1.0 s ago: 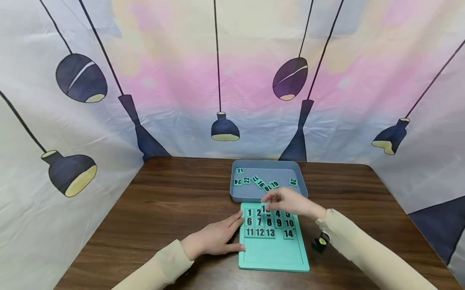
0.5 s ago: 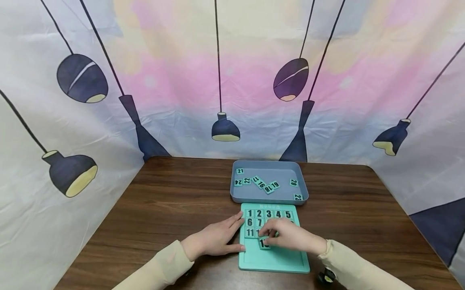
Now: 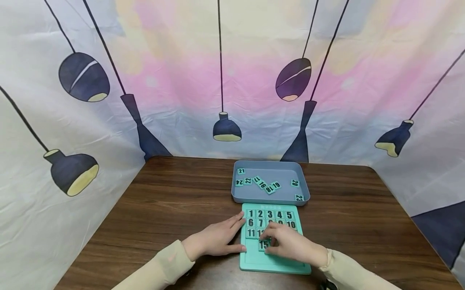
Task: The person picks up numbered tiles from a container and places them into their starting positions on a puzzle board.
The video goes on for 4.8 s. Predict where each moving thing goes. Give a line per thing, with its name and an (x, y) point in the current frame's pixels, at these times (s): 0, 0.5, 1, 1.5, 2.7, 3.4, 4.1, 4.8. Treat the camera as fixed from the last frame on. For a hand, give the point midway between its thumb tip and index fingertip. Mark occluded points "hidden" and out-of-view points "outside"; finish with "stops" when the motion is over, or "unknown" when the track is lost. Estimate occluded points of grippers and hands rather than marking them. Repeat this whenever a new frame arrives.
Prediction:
mint green tile numbered 15: (264, 246) (257, 245) (251, 245) stops
mint green tile numbered 16: (263, 184) (263, 184) (263, 184) (263, 184) (263, 184) (263, 185) (264, 177) (275, 183)
right hand: (256, 248) (250, 250) (242, 249) (249, 218) (259, 174) (257, 189) (262, 181) (271, 185)

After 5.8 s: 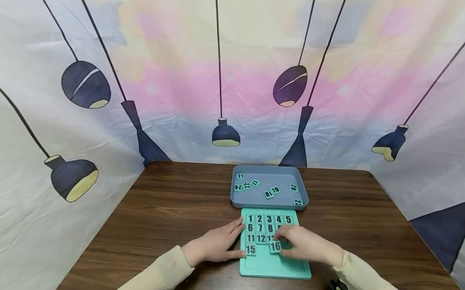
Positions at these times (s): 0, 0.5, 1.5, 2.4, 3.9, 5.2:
mint green tile numbered 16: (275, 246) (275, 249) (262, 251) (262, 247) stops
right hand: (270, 248) (271, 251) (259, 255) (277, 250) (289, 240) (248, 250)

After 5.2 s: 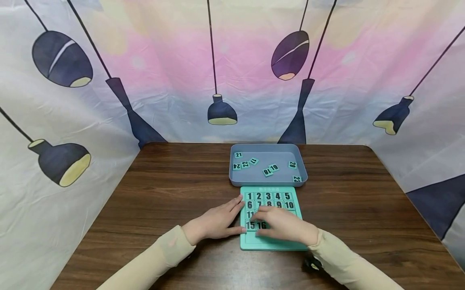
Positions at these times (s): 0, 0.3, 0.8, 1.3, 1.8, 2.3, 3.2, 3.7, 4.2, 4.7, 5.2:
mint green tile numbered 15: (251, 226) (252, 226) (259, 230) (268, 222) (292, 217) stops
mint green tile numbered 16: (262, 226) (263, 227) (266, 228) (269, 230) (269, 227) (269, 227) (251, 227) stops
mint green tile numbered 17: (254, 161) (254, 161) (254, 161) (254, 161) (254, 161) (254, 161) (254, 161) (254, 161) (254, 161) (253, 161) (263, 158)
right hand: (248, 229) (244, 232) (250, 236) (261, 226) (284, 221) (284, 222) (251, 230) (258, 187) (250, 158) (245, 164) (255, 161)

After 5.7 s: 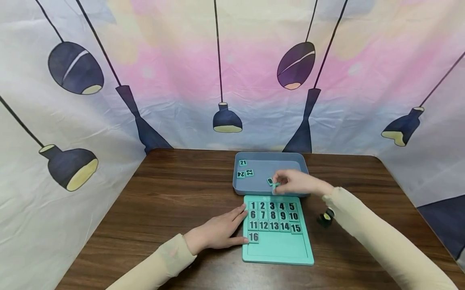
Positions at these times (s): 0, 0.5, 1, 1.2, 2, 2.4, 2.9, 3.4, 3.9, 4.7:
mint green tile numbered 17: (275, 188) (279, 226) (279, 237) (272, 237) (264, 237) stops
mint green tile numbered 18: (270, 181) (270, 181) (270, 181) (270, 181) (270, 181) (270, 181) (270, 179) (271, 176) (279, 168) (287, 197)
right hand: (268, 190) (272, 224) (271, 234) (266, 234) (264, 186) (261, 177) (261, 183) (261, 181) (270, 174) (283, 194)

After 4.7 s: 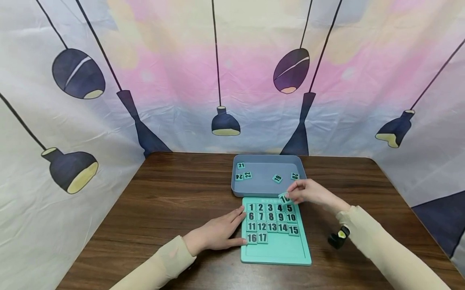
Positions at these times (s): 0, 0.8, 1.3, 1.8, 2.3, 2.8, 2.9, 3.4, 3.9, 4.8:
mint green tile numbered 18: (285, 198) (276, 237) stops
mint green tile numbered 19: (277, 179) (277, 179) (277, 179) (277, 179) (277, 179) (277, 178) (276, 178) (275, 179) (275, 181) (287, 188)
right hand: (281, 195) (273, 236) (271, 228) (275, 172) (274, 171) (272, 178) (272, 178) (271, 180) (269, 181) (283, 188)

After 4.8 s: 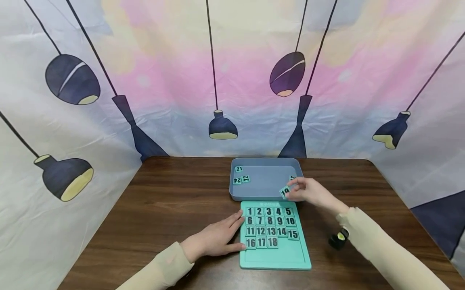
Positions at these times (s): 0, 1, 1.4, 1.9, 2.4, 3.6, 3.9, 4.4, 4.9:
mint green tile numbered 19: (285, 192) (288, 253) (288, 253) (285, 250) (288, 248) (284, 243) stops
right hand: (281, 191) (279, 244) (284, 256) (281, 254) (284, 253) (272, 245) (275, 247) (281, 242) (291, 178)

